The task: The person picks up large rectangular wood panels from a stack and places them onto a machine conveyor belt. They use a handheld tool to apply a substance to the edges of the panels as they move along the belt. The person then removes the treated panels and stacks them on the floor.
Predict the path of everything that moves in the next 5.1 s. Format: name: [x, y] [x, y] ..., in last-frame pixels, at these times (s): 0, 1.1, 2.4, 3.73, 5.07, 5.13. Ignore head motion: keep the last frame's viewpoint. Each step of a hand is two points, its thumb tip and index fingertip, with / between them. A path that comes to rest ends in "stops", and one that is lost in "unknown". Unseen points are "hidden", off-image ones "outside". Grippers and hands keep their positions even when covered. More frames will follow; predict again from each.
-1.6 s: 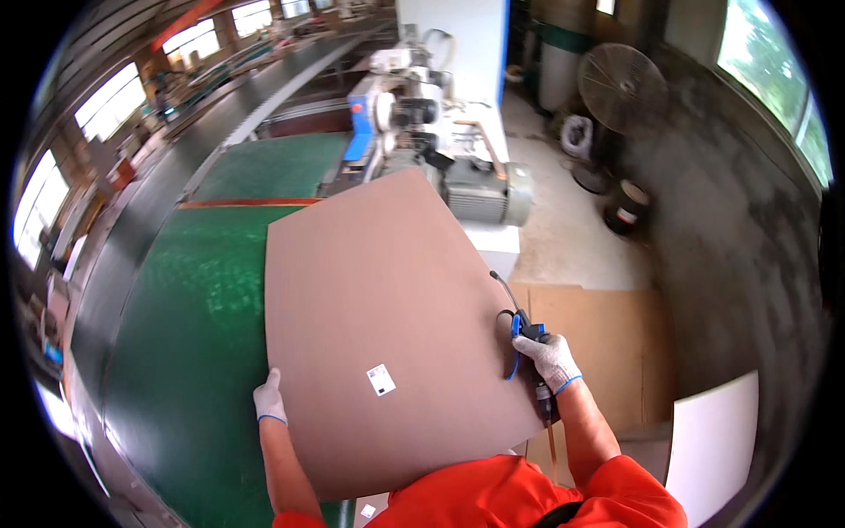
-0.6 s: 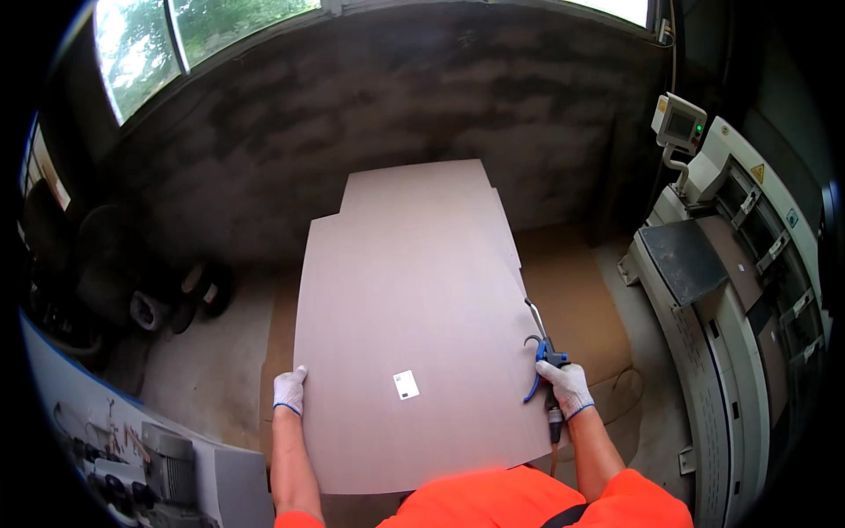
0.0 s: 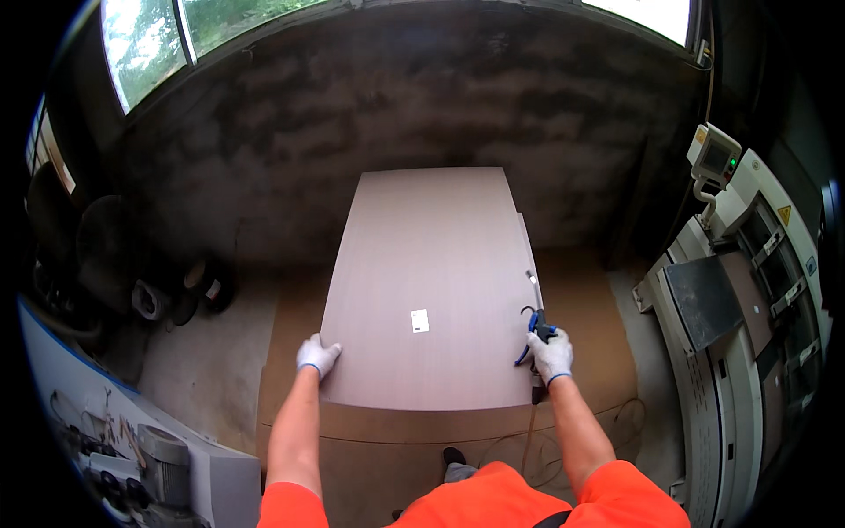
blue air blow gun: [540, 330] outside [202, 490] outside outside outside
long brown wood panel: [429, 280] [389, 216] stops
left hand: [331, 341]/[318, 336] outside unknown
right hand: [531, 335]/[540, 340] outside [207, 496]/[213, 494] outside outside outside

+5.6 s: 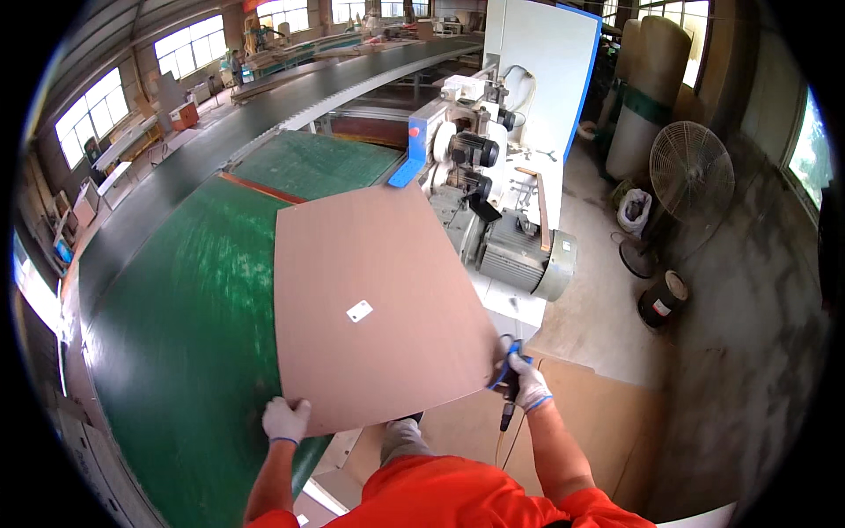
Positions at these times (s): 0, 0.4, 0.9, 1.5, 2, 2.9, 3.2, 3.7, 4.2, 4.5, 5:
blue air blow gun: [511, 370] [504, 400] [617, 493] hidden hidden hidden outside [539, 511] [517, 408] [478, 391] [422, 352]
wide brown wood panel: [374, 304] [406, 338] [493, 432] outside outside outside stops
left hand: [306, 404]/[286, 408] [406, 459]/[406, 457] [356, 408]/[370, 401] [550, 507]/[559, 499] outside [580, 516]/[580, 514] [520, 493]/[517, 497] [425, 375]/[422, 372] [322, 337]/[305, 326] [312, 332]/[290, 324] [267, 307]/[252, 302]
right hand: [512, 356]/[503, 361] [511, 385]/[504, 388] [608, 487]/[605, 489] unknown

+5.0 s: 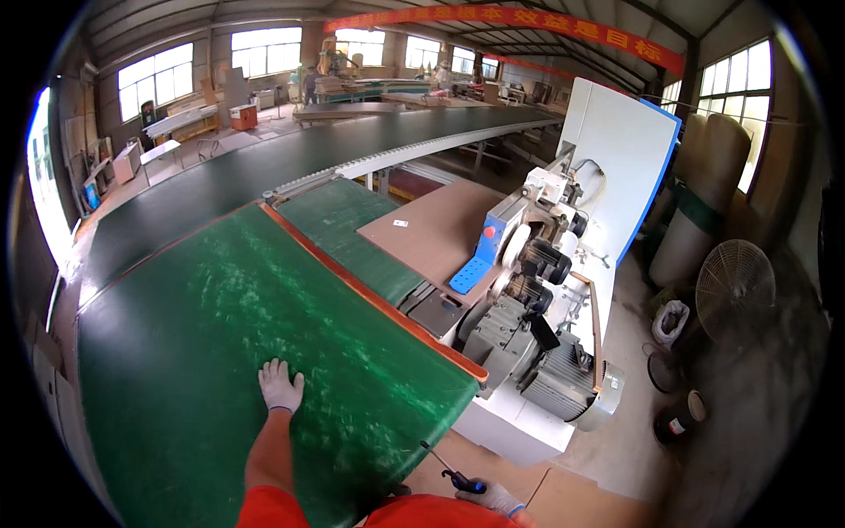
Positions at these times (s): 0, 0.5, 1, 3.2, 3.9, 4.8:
blue air blow gun: [466, 484] [493, 412] [368, 328] outside hidden hidden
wide brown wood panel: [433, 234] [433, 234] [433, 234] [454, 503] outside outside
left hand: [299, 376]/[282, 362] [300, 335]/[285, 323] [333, 312]/[320, 300] outside outside/[533, 526] outside
right hand: [459, 493]/[467, 489] [478, 414]/[492, 423] [366, 333]/[381, 336] outside unknown

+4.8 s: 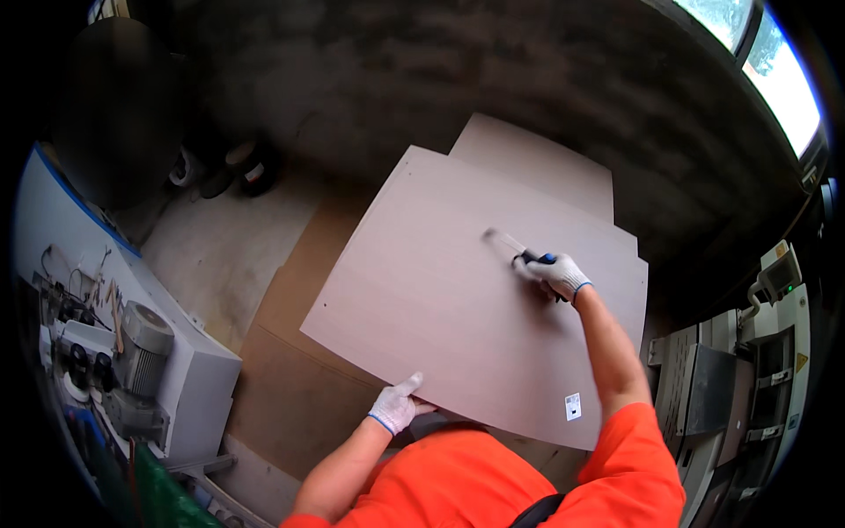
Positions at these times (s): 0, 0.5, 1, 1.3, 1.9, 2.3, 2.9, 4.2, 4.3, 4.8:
blue air blow gun: [535, 261] [602, 426] [576, 400] [586, 387] [517, 220] [466, 215] [304, 459] [209, 446] stops
wide brown wood panel: [482, 293] [498, 280] [520, 271] [533, 269] [519, 259] [468, 255] [468, 255] hidden hidden hidden
left hand: [420, 376]/[426, 370] [446, 363]/[452, 361] [434, 353]/[437, 361] [433, 336]/[435, 357] [432, 338]/[431, 351] [354, 406]/[361, 409] [228, 475]/[236, 469] outside outside outside
right hand: [529, 263]/[541, 274] [604, 420]/[598, 429] [576, 396]/[567, 406] [587, 383]/[579, 388] [506, 210]/[514, 220] [456, 211]/[465, 225] [316, 466]/[322, 459] [211, 453]/[218, 439] stops

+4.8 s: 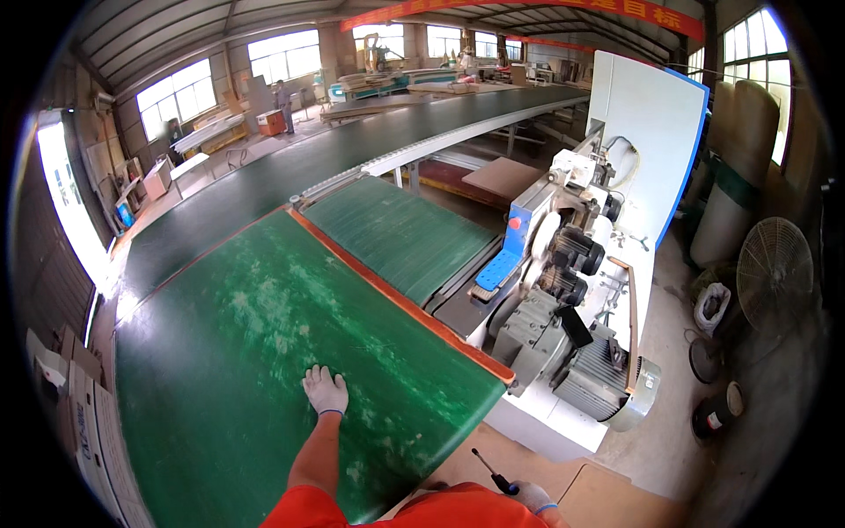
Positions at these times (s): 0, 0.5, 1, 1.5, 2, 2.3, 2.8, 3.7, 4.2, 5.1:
blue air blow gun: [504, 484] [499, 488] [501, 488] [502, 484] [532, 421] [520, 357] [438, 325] [494, 348] [505, 394] hidden
grooved brown wood panel: [504, 180] [504, 180] [504, 180] [504, 180] [504, 180] [504, 180] [404, 272] [419, 318] [401, 448] outside
left hand: [337, 377]/[325, 368] [356, 376]/[344, 365] [362, 376]/[349, 365] [360, 375]/[348, 364] [366, 388]/[353, 377] [358, 380]/[345, 367] [338, 281]/[328, 274] [348, 346]/[345, 360] [288, 487]/[300, 491] [384, 429]/[417, 431]
right hand: [498, 496]/[509, 493] [495, 496]/[501, 491] [498, 498]/[502, 498] [496, 493]/[501, 495] [524, 431]/[533, 432] [512, 365]/[521, 377] [427, 332]/[443, 343] [486, 353]/[499, 358] [497, 403]/[507, 409] unknown

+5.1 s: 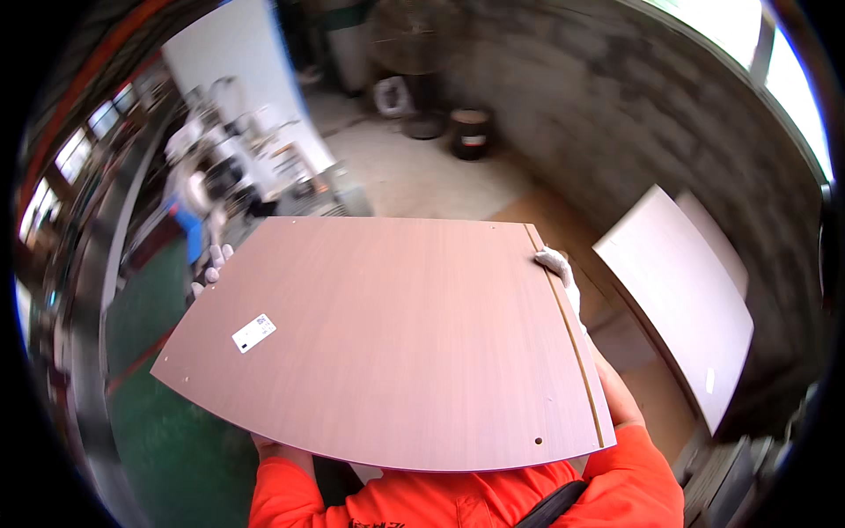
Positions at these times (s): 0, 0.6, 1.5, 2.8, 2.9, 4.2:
blue air blow gun: hidden hidden [653, 445] [320, 315] [322, 300] [282, 290]
grooved brown wood panel: [396, 337] [558, 343] [613, 274] [613, 274] [613, 274] hidden
left hand: [221, 371]/[233, 350] [487, 176]/[510, 174] [530, 278]/[531, 302] [215, 320]/[218, 322] [205, 324]/[202, 326] [159, 367]/[153, 374]
right hand: [532, 280]/[538, 258] [673, 415]/[682, 402] [640, 460]/[647, 466] [326, 329]/[334, 320] [325, 310]/[334, 302] [282, 298]/[291, 297]

